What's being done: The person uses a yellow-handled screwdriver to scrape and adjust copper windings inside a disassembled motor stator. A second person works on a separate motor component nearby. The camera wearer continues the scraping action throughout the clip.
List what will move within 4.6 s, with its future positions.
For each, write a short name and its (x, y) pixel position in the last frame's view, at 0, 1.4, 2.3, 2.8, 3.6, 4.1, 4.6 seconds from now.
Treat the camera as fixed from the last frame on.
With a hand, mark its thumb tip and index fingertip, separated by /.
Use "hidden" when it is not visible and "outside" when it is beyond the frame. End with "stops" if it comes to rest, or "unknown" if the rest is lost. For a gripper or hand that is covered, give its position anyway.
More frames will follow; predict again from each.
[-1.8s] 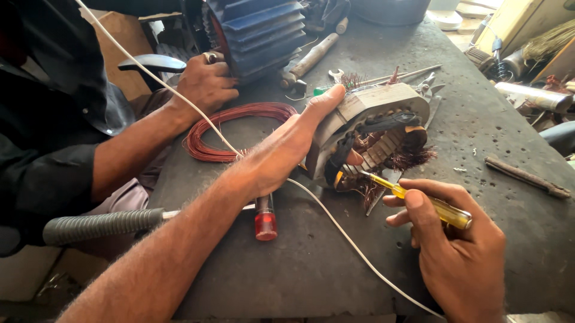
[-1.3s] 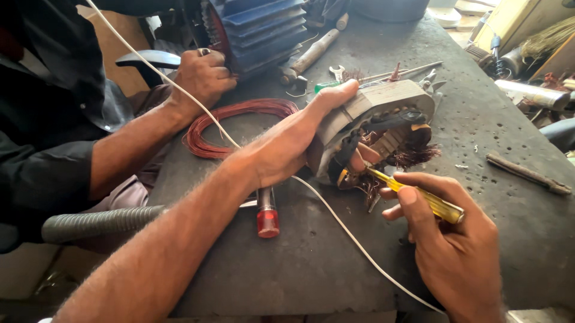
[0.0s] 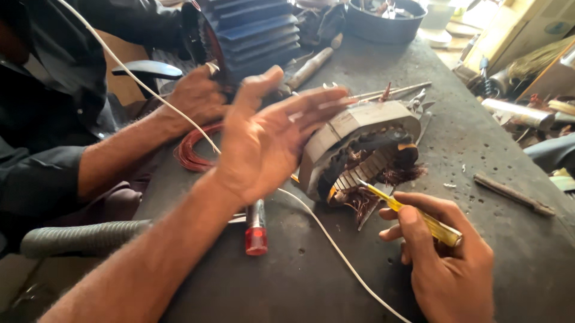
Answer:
yellow-handled screwdriver: (418, 217) (409, 213) (416, 210) (406, 211) (398, 208) stops
left hand: (267, 65)/(344, 92) (340, 125)/(347, 169) (337, 126)/(357, 146) (270, 77)/(299, 74) (310, 109)/(320, 154) (319, 113)/(334, 156) (320, 114)/(340, 141)
right hand: (408, 210)/(401, 197) (397, 209)/(394, 198) (408, 206)/(401, 196) (397, 209)/(394, 197) (386, 212)/(387, 192) stops

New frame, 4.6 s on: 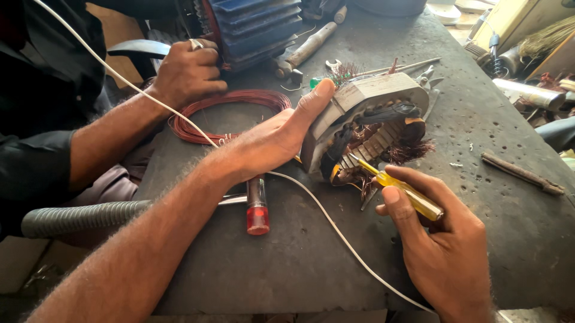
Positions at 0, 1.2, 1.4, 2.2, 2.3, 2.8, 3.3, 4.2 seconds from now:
right hand: (390, 192)/(391, 171) (398, 184)/(396, 169) (397, 185)/(396, 170) (407, 187)/(399, 172) (408, 185)/(396, 173) (405, 182)/(393, 173) (406, 187)/(393, 169) (388, 197)/(388, 164)

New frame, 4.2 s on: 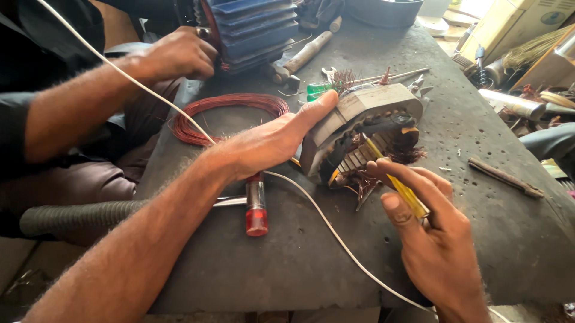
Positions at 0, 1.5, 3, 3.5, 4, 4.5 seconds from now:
yellow-handled screwdriver: (400, 185) (391, 183) (383, 189) (386, 189) (404, 190) (404, 190)
left hand: (329, 98)/(344, 121) (322, 95)/(344, 133) (322, 94)/(343, 132) (321, 97)/(341, 123) (322, 97)/(344, 117) (320, 108)/(338, 89)
right hand: (383, 198)/(383, 167) (396, 189)/(381, 168) (378, 203)/(371, 176) (379, 200)/(374, 168) (404, 191)/(394, 176) (406, 189)/(395, 175)

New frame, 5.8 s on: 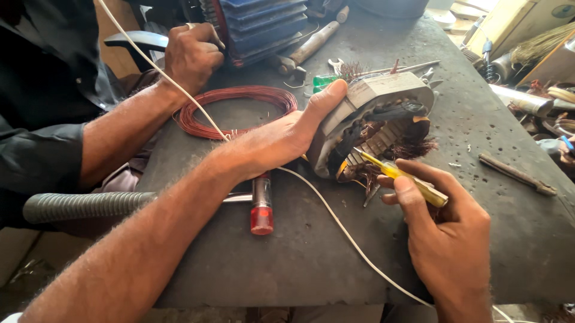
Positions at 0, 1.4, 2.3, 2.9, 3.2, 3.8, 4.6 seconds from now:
yellow-handled screwdriver: (406, 179) (432, 195) (427, 202) (417, 185) (408, 185) (418, 185) (393, 158)
left hand: (335, 84)/(361, 114) (335, 86)/(355, 127) (332, 87)/(352, 129) (345, 89)/(348, 97) (339, 89)/(360, 123) (337, 87)/(352, 113) (336, 85)/(365, 125)
right hand: (402, 181)/(400, 163) (426, 183)/(429, 183) (421, 186)/(427, 183) (411, 182)/(413, 168) (398, 182)/(399, 162) (385, 194)/(396, 173) (364, 148)/(372, 131)

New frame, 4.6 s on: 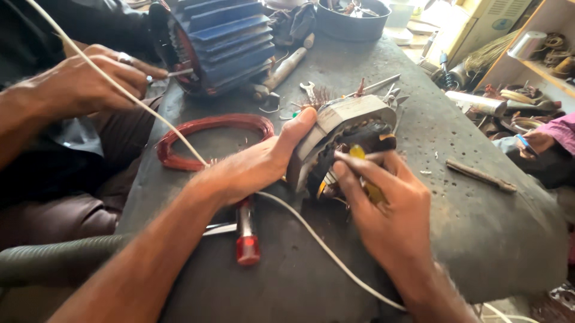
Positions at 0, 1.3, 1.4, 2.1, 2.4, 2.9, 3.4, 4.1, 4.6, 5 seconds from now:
yellow-handled screwdriver: (367, 175) (395, 198) (398, 204) (377, 203) (394, 193) (380, 206) (396, 200) (392, 198) (396, 200) (372, 200)
left hand: (307, 112)/(339, 144) (308, 116)/(332, 140) (307, 116)/(329, 139) (308, 116)/(333, 141) (306, 115)/(330, 136) (302, 117)/(326, 145) (300, 117)/(323, 148) (302, 114)/(326, 138) (300, 117)/(316, 166) (317, 132)/(307, 124)
right hand: (340, 168)/(345, 151) (386, 196)/(388, 192) (389, 193)/(387, 190) (364, 201)/(361, 187) (383, 190)/(386, 174) (366, 200)/(366, 186) (383, 192)/(386, 180) (380, 191)/(385, 182) (375, 189)/(381, 178) (357, 199)/(362, 179)

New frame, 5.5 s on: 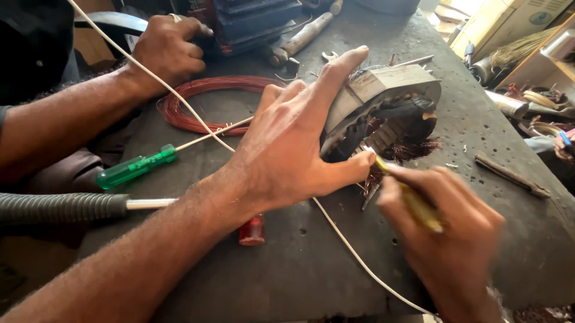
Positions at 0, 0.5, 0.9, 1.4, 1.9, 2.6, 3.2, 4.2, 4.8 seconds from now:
yellow-handled screwdriver: (409, 196) (409, 190) (406, 186) (400, 190) (410, 203) (414, 208) (408, 188) (403, 186) (413, 202)
left hand: (369, 164)/(358, 44) (361, 165)/(366, 56) (362, 165)/(369, 61) (364, 166)/(369, 59) (362, 165)/(368, 60) (361, 167)/(367, 61) (365, 169)/(370, 62) (363, 166)/(372, 63) (365, 164)/(374, 59)

